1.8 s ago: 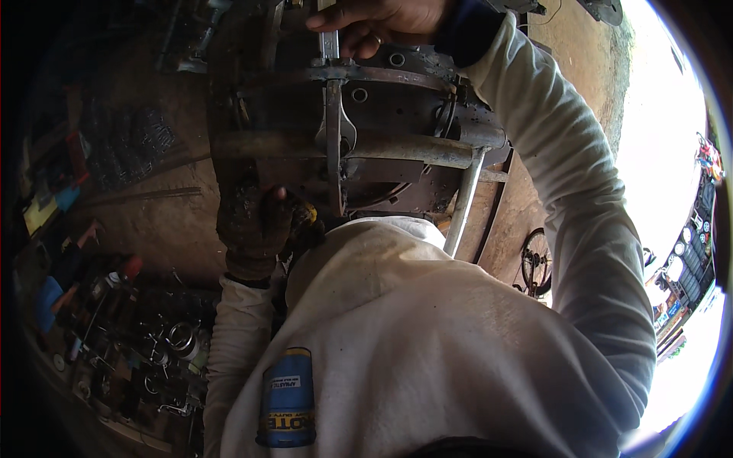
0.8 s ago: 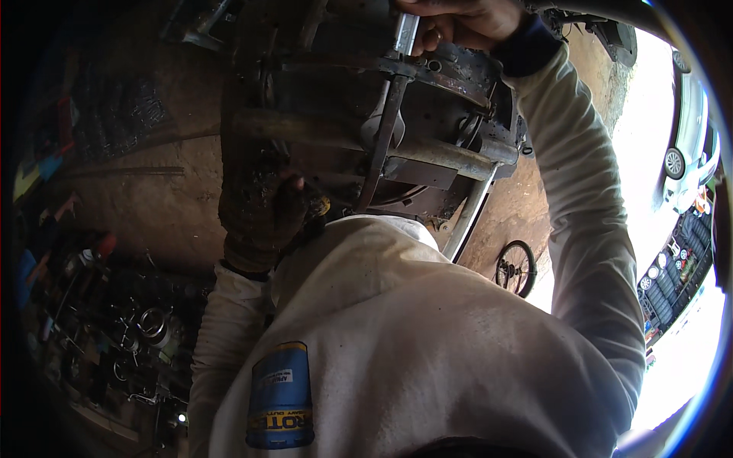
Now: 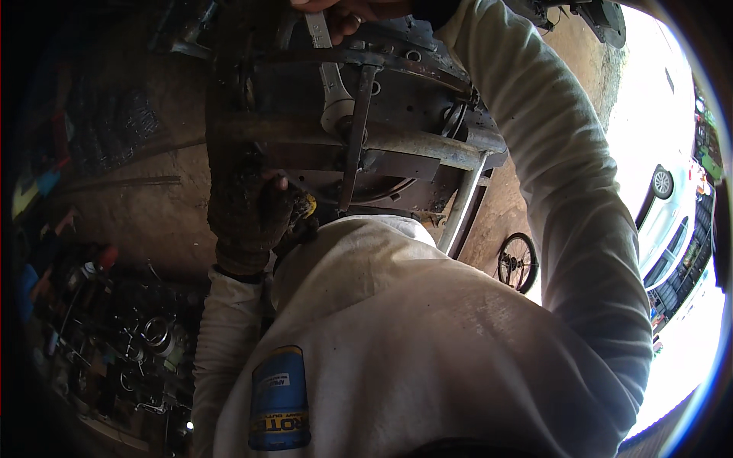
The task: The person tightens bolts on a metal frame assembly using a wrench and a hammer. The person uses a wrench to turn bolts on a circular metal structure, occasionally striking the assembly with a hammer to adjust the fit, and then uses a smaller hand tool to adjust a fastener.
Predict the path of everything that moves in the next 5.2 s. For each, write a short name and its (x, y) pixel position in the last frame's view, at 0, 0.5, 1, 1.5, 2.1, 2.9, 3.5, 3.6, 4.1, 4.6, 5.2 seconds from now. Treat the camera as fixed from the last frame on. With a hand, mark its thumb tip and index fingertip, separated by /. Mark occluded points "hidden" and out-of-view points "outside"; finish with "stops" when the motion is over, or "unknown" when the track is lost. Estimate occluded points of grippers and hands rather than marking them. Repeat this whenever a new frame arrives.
large silver open-end wrench: (322, 44) (295, 69) (306, 51) (365, 41) (384, 36) (377, 37) (376, 44) (405, 54) (426, 62) (429, 87) (387, 28)
right hand: (292, 3)/(318, 21) (253, 45)/(278, 45) (294, 36)/(268, 38) (370, 13)/(350, 10) outside/(376, 5) outside/(365, 1) outside outside (468, 21)/(471, 17) (460, 64)/(476, 55) outside

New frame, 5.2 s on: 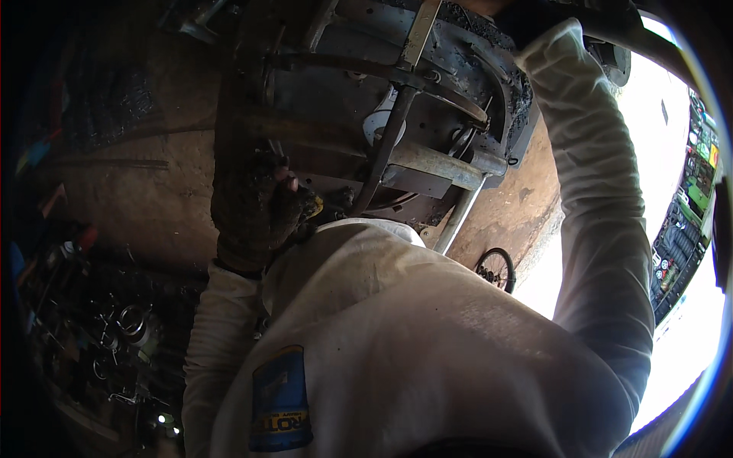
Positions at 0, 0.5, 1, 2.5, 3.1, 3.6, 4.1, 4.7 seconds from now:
large silver open-end wrench: (415, 44) (375, 46) (378, 52) (406, 49) (408, 43) (453, 112) (455, 86) (426, 46)
left hand: (292, 182)/(289, 162) (294, 182)/(282, 161) (288, 186)/(284, 163) (283, 174)/(274, 165) (287, 177)/(279, 164) (289, 181)/(281, 166) (289, 179)/(281, 160) (289, 182)/(282, 160)
right hand: outside outside outside outside (400, 0)/outside (490, 80)/(493, 82) (498, 47)/(478, 35) outside

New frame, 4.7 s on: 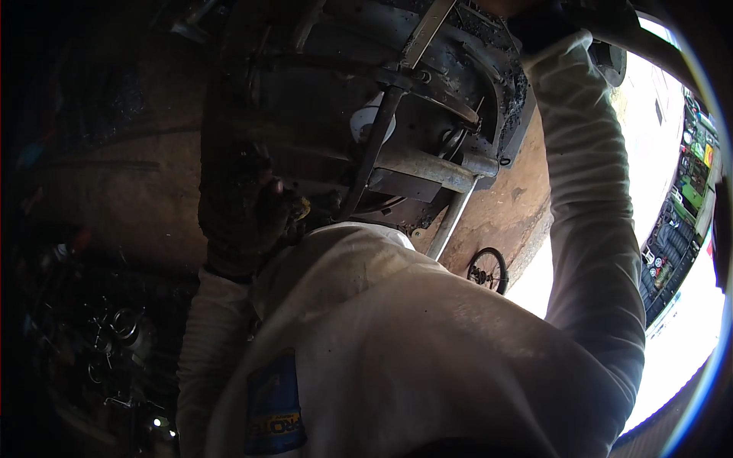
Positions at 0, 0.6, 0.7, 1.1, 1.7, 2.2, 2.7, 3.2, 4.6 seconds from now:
large silver open-end wrench: (417, 46) (358, 49) (351, 51) (363, 55) (457, 72) (391, 50) (347, 52) (449, 117) (398, 51)
right hand: outside outside outside outside (474, 17)/(467, 11) outside outside (484, 73)/(467, 62) outside/(417, 3)

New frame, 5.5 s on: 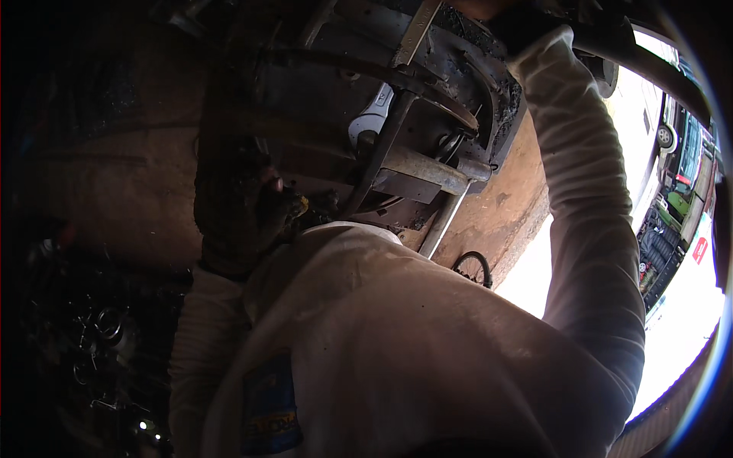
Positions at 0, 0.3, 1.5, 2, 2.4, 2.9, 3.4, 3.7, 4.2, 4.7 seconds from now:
large silver open-end wrench: (408, 50) (337, 52) (448, 123) (441, 73) (399, 49) (427, 78) (435, 101) (470, 83) (391, 39) (378, 42)
right hand: outside outside (480, 84)/(469, 76) (465, 23)/(455, 16) outside (446, 40)/(433, 37) (473, 72)/(454, 59) (504, 64)/(490, 42) outside outside

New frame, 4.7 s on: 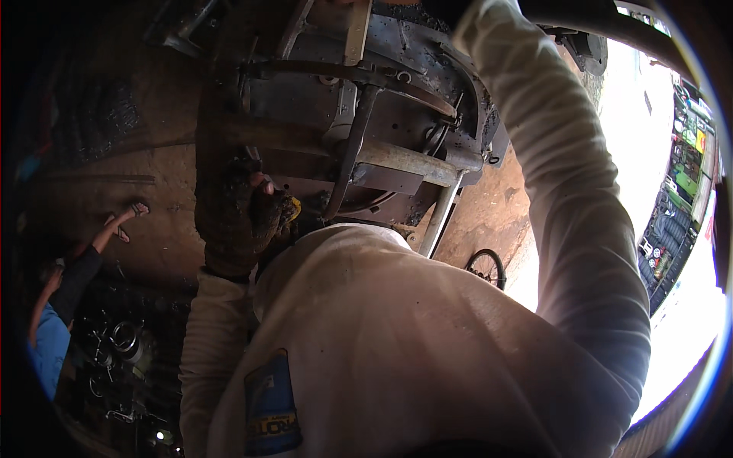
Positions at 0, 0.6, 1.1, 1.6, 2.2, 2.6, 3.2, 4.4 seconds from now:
large silver open-end wrench: (355, 46) (415, 93) (437, 90) (404, 62) (331, 56) (366, 52) (432, 83) (428, 116)
left hand: (265, 186)/(260, 171) (264, 195)/(255, 174) (273, 198)/(260, 177) (270, 195)/(261, 176) (267, 191)/(261, 175) (270, 190)/(260, 170) (275, 200)/(255, 175) (273, 196)/(262, 177)
right hand: outside (444, 55)/(418, 42) (473, 55)/(450, 41) (407, 9)/(421, 12) (285, 5)/outside (355, 8)/(362, 3) (458, 33)/(439, 18) (454, 72)/(460, 77)

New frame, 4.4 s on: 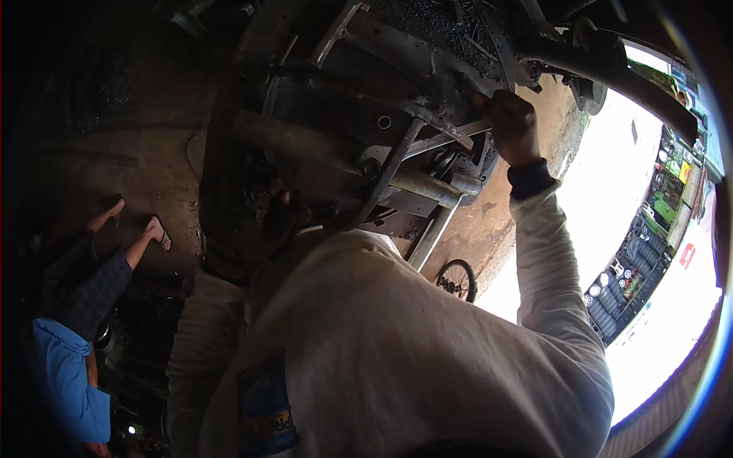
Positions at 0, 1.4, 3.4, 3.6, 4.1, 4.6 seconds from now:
large silver open-end wrench: (441, 139) (437, 130) (360, 63) (376, 62) (386, 62) (418, 77)
left hand: (282, 198)/(275, 177) (283, 198)/(273, 179) (270, 188)/(270, 174) (279, 192)/(275, 176) (278, 191)/(275, 170) (269, 190)/(263, 174)
right hand: (473, 101)/(478, 107) (464, 89)/(456, 81) (326, 3)/(354, 2) outside/(371, 4) (378, 14)/(379, 17) (434, 34)/(432, 33)

